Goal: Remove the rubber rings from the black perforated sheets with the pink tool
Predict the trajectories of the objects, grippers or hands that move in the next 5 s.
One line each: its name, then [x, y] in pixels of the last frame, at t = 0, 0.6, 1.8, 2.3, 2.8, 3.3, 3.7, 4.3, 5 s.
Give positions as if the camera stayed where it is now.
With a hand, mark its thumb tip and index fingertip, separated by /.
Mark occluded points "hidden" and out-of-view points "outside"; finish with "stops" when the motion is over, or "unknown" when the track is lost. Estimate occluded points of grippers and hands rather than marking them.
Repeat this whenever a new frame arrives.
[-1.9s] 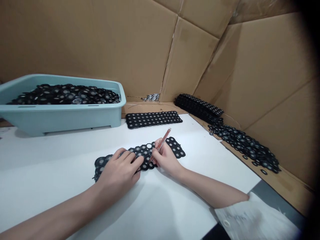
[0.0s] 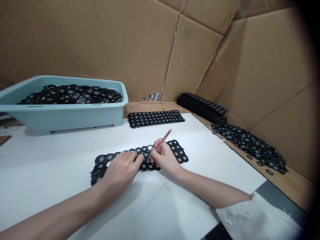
pink pen-shaped tool: [162, 143] [158, 142] [158, 142] [168, 140] [167, 154] [166, 153] [161, 157] [165, 157] [165, 153]
black perforated rubber sheet: [142, 159] [142, 159] [143, 159] [144, 162] [145, 158] [142, 162] [141, 167] [140, 163] [140, 166]
left hand: [132, 163]/[138, 164] [132, 164]/[138, 161] [131, 165]/[138, 163] [142, 165]/[140, 165] [144, 167]/[138, 172] [137, 158]/[141, 150] [133, 156]/[137, 155] [136, 151]/[137, 155] [134, 157]/[137, 156]
right hand: [152, 150]/[155, 147] [149, 152]/[151, 151] [148, 151]/[151, 150] [154, 147]/[157, 147] [149, 151]/[154, 158] [150, 155]/[154, 157] [150, 152]/[151, 153] [150, 151]/[151, 158] [150, 153]/[152, 159]

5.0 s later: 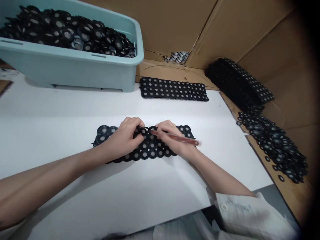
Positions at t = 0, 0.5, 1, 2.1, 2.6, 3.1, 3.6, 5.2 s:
pink pen-shaped tool: [176, 137] [172, 154] [181, 140] [178, 150] [179, 144] [177, 146] [175, 149] [176, 144]
black perforated rubber sheet: [146, 143] [148, 142] [147, 145] [148, 144] [149, 142] [149, 135] [146, 139] [136, 140]
left hand: [141, 133]/[144, 133] [143, 139]/[147, 124] [146, 134]/[149, 131] [149, 140]/[143, 140] [145, 136]/[143, 134] [142, 139]/[147, 128] [141, 143]/[136, 143] unknown
right hand: [159, 132]/[161, 140] [155, 139]/[155, 143] [163, 132]/[163, 140] [157, 138]/[158, 145] [160, 137]/[162, 148] [156, 135]/[157, 139] [154, 141]/[154, 147] [156, 144]/[158, 150]

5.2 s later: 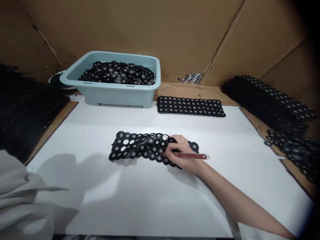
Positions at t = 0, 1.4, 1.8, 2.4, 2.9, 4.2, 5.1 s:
pink pen-shaped tool: [187, 155] [185, 154] [184, 154] [184, 153] [180, 143] [184, 138] [177, 150]
black perforated rubber sheet: [151, 147] [152, 148] [149, 147] [157, 140] [151, 136] [156, 143] [155, 143]
right hand: [168, 153]/[170, 159] [167, 153]/[169, 157] [168, 153]/[171, 157] [170, 150]/[173, 154] [166, 142]/[171, 148] [166, 133]/[166, 139] [161, 141]/[164, 146]

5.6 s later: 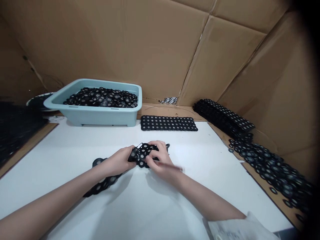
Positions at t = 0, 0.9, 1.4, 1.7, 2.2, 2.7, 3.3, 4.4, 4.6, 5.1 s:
pink pen-shaped tool: [166, 165] [157, 160] [157, 145] [155, 150] [155, 152] [160, 145] [154, 165] [158, 154] [154, 159] [157, 153]
black perforated rubber sheet: [138, 156] [130, 160] [131, 164] [131, 165] [130, 167] [127, 165] [129, 168] [123, 168] [132, 158] [133, 153]
left hand: [135, 163]/[138, 157] [129, 164]/[124, 161] [135, 149]/[135, 148] [136, 146]/[135, 151] [137, 148]/[135, 154] [133, 155]/[136, 148] [138, 154]/[132, 159] [137, 154]/[134, 148] [138, 154]/[137, 151] [130, 152]/[134, 147]
right hand: [149, 157]/[150, 164] [142, 159]/[146, 166] [145, 141]/[145, 149] [142, 144]/[145, 152] [141, 146]/[146, 153] [146, 146]/[148, 154] [140, 150]/[141, 153] [143, 149]/[146, 157] stops

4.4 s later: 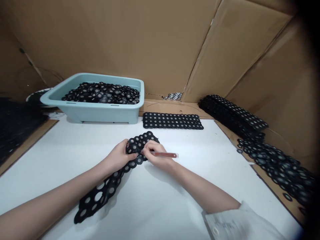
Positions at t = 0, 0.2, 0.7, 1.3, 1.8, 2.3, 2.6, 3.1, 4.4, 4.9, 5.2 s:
pink pen-shaped tool: [161, 154] [157, 160] [160, 153] [155, 158] [157, 157] [165, 146] [167, 144] [162, 151] [165, 148] [162, 157] [162, 145]
black perforated rubber sheet: [123, 168] [133, 158] [134, 152] [131, 153] [122, 172] [129, 153] [122, 162] [124, 164] [129, 169] [132, 169] [133, 171]
left hand: [138, 153]/[136, 147] [139, 154]/[139, 151] [131, 152]/[136, 146] [136, 153]/[133, 147] [135, 154]/[132, 145] [138, 156]/[135, 154] [134, 148]/[135, 146] [139, 152]/[139, 151] [139, 149]/[139, 151] [140, 150]/[140, 151] [141, 149]/[144, 150]
right hand: [145, 149]/[149, 157] [143, 149]/[145, 156] [144, 150]/[146, 159] [141, 150]/[142, 157] [141, 153]/[144, 159] [148, 142]/[149, 151] [150, 140]/[151, 149] [145, 148]/[152, 153] [148, 142]/[155, 149] [147, 145]/[153, 151] [147, 140]/[154, 148]

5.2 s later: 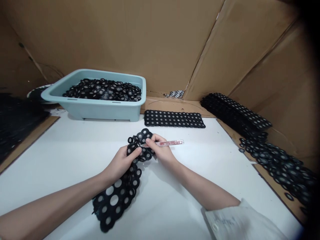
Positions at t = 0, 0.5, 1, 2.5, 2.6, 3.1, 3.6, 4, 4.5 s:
pink pen-shaped tool: [164, 143] [166, 143] [167, 147] [167, 144] [167, 145] [163, 147] [166, 151] [165, 142] [167, 151]
black perforated rubber sheet: [134, 168] [130, 167] [130, 168] [132, 174] [132, 174] [133, 175] [132, 176] stops
left hand: [142, 147]/[145, 147] [140, 147]/[142, 141] [140, 145]/[143, 141] [138, 145]/[137, 148] [138, 145]/[138, 147] [139, 148]/[139, 153] [140, 144]/[140, 147] [137, 145]/[136, 149] [144, 150]/[144, 151]
right hand: [149, 138]/[155, 145] [149, 138]/[155, 145] [149, 140]/[156, 147] [148, 138]/[156, 145] [148, 139]/[155, 146] [145, 141]/[153, 146] [146, 141]/[153, 148] [148, 140]/[154, 145] [148, 147]/[149, 141]

